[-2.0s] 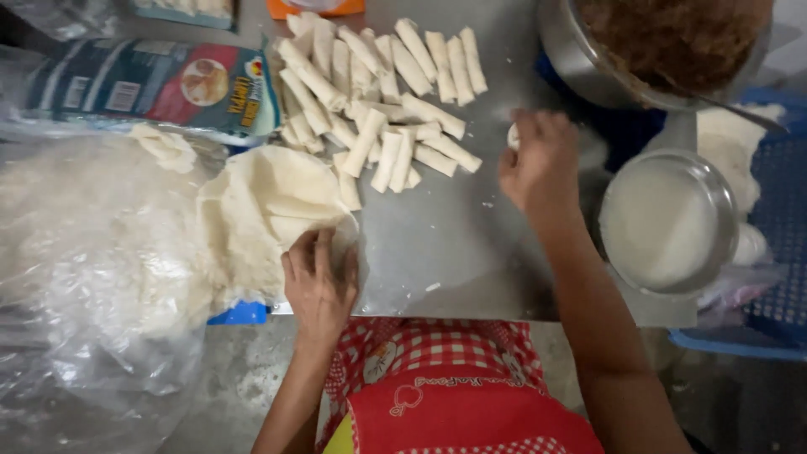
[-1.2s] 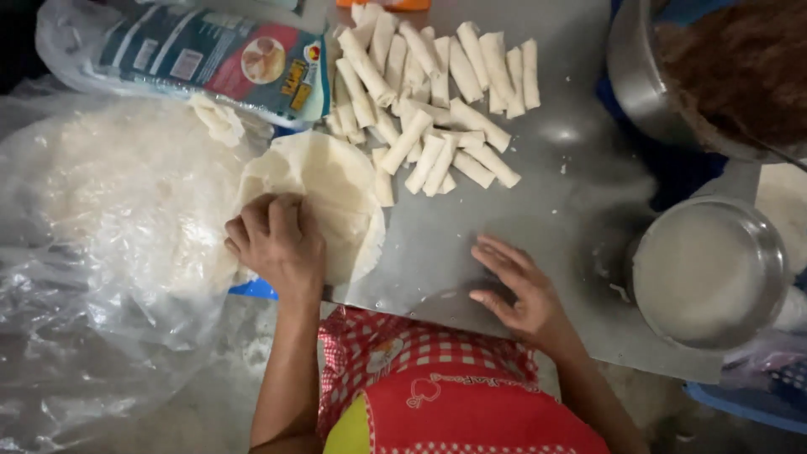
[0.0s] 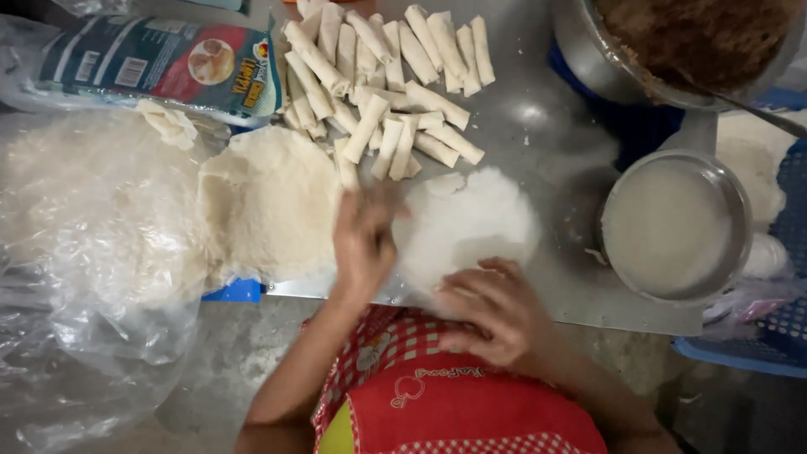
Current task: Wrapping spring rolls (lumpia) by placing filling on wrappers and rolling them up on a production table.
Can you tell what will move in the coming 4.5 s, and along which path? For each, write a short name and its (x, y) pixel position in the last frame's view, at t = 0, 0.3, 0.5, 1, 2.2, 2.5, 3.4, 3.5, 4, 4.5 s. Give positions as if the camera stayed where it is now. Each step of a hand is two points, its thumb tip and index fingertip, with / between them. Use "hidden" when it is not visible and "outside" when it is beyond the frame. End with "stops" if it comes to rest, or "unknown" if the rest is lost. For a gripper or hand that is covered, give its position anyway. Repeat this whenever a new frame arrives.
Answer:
spring roll wrapper with ragged edge: (464, 233) (439, 232) (446, 241) (456, 250) stops
metal fork: (750, 111) (750, 111) (750, 111) (750, 111) (730, 70) (725, 60) (693, 88) (698, 89) (524, 224) (521, 261)
dollop of brown filling: hidden hidden hidden hidden hidden hidden (638, 50) (645, 58) (482, 223) (455, 254)
left hand: (388, 225)/(413, 217) (446, 320)/(454, 293) (446, 313)/(460, 304) (442, 314)/(443, 310) (372, 262)/(378, 255) (364, 259)/(373, 248) (373, 252)/(374, 242) (374, 252)/(376, 242) (392, 277)/(398, 252) (429, 298)/(423, 270)
right hand: (451, 333)/(454, 294) (602, 248)/(629, 215) (609, 241)/(615, 224) (479, 245)/(481, 192) (777, 77)/(782, 61) (758, 64)/(763, 62) (742, 110)/(719, 105) (746, 115)/(723, 104) (561, 226)/(567, 236) (549, 272)/(560, 278)

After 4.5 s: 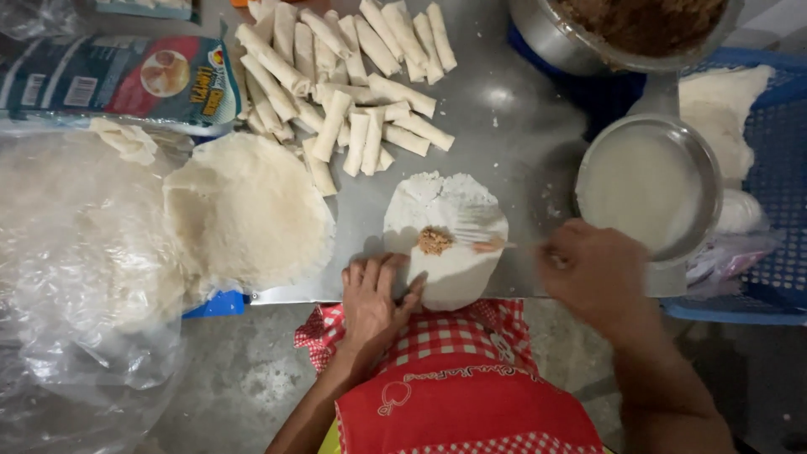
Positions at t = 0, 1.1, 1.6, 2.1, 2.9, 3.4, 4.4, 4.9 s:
spring roll wrapper with ragged edge: (445, 240) (445, 240) (449, 211) (445, 219) (449, 218) (459, 208) (446, 208) (455, 203)
metal fork: (502, 240) hidden (710, 60) stops
left hand: (418, 289)/(408, 262) (424, 305)/(435, 286) (433, 205)/(431, 186) (435, 275)/(448, 257) (411, 248)/(419, 228) (431, 243)/(441, 233) (448, 241)/(461, 224) (453, 229)/(457, 228)
right hand: (532, 249)/(543, 254) (763, 94)/(747, 96) (453, 250)/(446, 232) (447, 272)/(457, 262) (480, 249)/(467, 232) (484, 241)/(469, 228) (447, 201)/(468, 164) (477, 227)/(468, 213)

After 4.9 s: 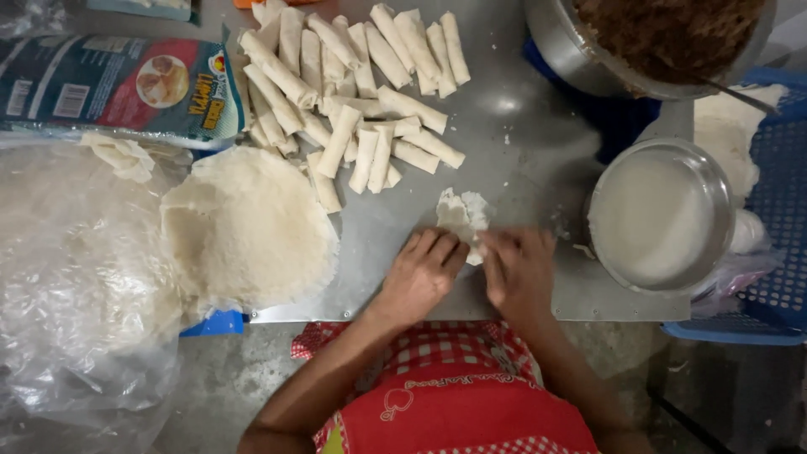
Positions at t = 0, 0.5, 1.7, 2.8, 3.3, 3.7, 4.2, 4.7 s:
spring roll wrapper with ragged edge: (463, 224) (470, 231) (471, 231) (474, 223) (470, 218) (471, 210) (458, 183) (423, 33)
left hand: (460, 251)/(464, 250) (451, 262)/(474, 244) (464, 263)/(471, 258) (455, 246)/(458, 229) (459, 207)/(458, 193) (459, 200)/(448, 201) (432, 206)/(442, 194) (334, 259)/(299, 236)
right hand: (484, 248)/(476, 234) (479, 264)/(482, 252) (488, 269)/(482, 225) (470, 256)/(475, 242) (488, 222)/(495, 206) (492, 222)/(494, 215) (469, 236)/(466, 176) (457, 76)/(429, 41)

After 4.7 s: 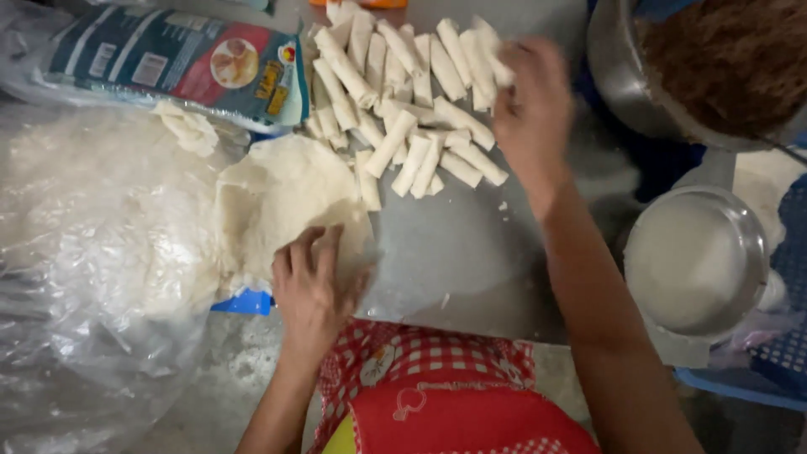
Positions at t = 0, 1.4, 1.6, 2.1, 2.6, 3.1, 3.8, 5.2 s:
spring roll wrapper with ragged edge: (494, 55) (435, 49) stops
thin round spring roll wrapper: (293, 214) (438, 239) (438, 243) (484, 249) (445, 244) (458, 252) (113, 377) (452, 252)
thin round spring roll wrapper: hidden hidden hidden (311, 211) (277, 186) stops
thin round spring roll wrapper: hidden hidden hidden hidden hidden hidden (330, 203) (376, 209)
left hand: (368, 259)/(340, 232) (419, 247)/(426, 261) (432, 250)/(418, 257) (280, 210)/(242, 183) (465, 281)/(469, 272) (469, 266)/(465, 249) (385, 260)/(393, 232) (361, 232)/(362, 235)
right hand: (516, 99)/(496, 64) (464, 270)/(477, 245) (467, 258)/(473, 238) (524, 260)/(533, 231) (480, 278)/(486, 252) (474, 274)/(483, 256) (399, 180)/(390, 189) (509, 229)/(494, 238)

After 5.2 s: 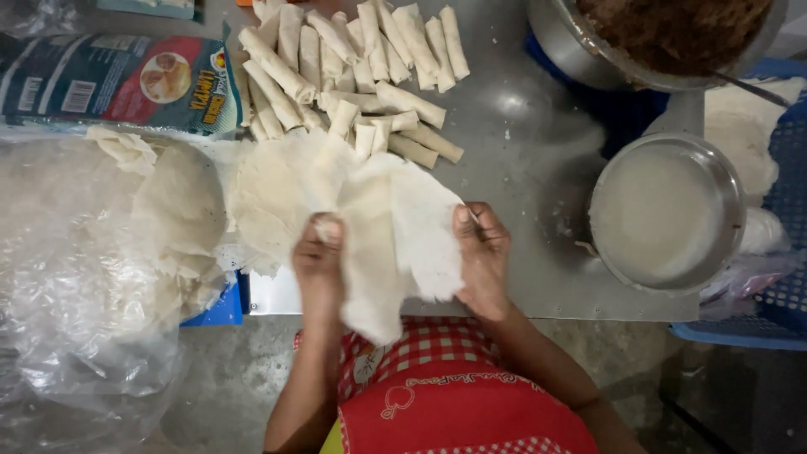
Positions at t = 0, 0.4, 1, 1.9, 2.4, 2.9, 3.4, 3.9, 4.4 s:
metal fork: (746, 86) (746, 86) (746, 86) (746, 86) (746, 86) (781, 97) (718, 70) (670, 49) (513, 259)
thin round spring roll wrapper: (416, 233) (467, 239) (466, 302) (470, 248) (463, 252) (471, 254) stops
thin round spring roll wrapper: (366, 259) (169, 296) (169, 210) stops
dollop of brown filling: hidden hidden hidden hidden hidden hidden hidden (603, 28) (461, 258)
left hand: (321, 226)/(323, 230) (96, 269)/(69, 244) (451, 274)/(460, 272) (448, 303)/(456, 272) (433, 309)/(442, 306) (446, 318)/(447, 308) (441, 311)/(445, 301) (441, 312)/(445, 302) (436, 315)/(435, 313)
right hand: (467, 202)/(456, 213) (521, 211)/(518, 226) (512, 321)/(513, 317) (604, 234)/(610, 205) (426, 281)/(428, 217) (721, 117)/(730, 67) outside (716, 47)/(716, 51) (541, 254)/(547, 262)

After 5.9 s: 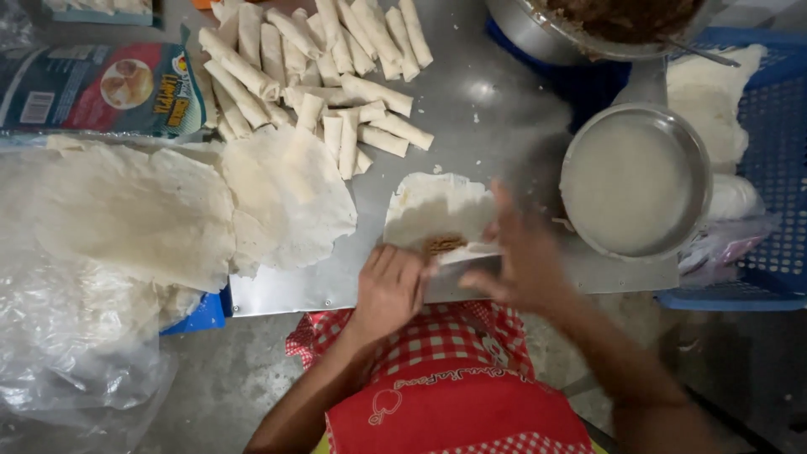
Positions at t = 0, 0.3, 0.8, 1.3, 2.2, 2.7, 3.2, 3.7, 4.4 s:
thin round spring roll wrapper: (441, 221) (451, 217) (442, 233) (438, 226) (441, 228) (437, 224) (440, 224) (428, 237) (427, 238)
left hand: (433, 267)/(423, 268) (430, 218)/(429, 207) (443, 273)/(447, 262) (446, 256)/(435, 251) (404, 263)/(412, 255) (416, 270)/(427, 257) (438, 262)/(447, 249) (423, 278)/(433, 263) (425, 275)/(430, 263)
right hand: (454, 266)/(491, 184) (481, 238)/(482, 204) (453, 276)/(454, 258) (460, 244)/(458, 232) (479, 261)/(468, 250) (447, 270)/(441, 261) (510, 255)/(520, 232) (473, 283)/(464, 234) (433, 218)/(416, 176)

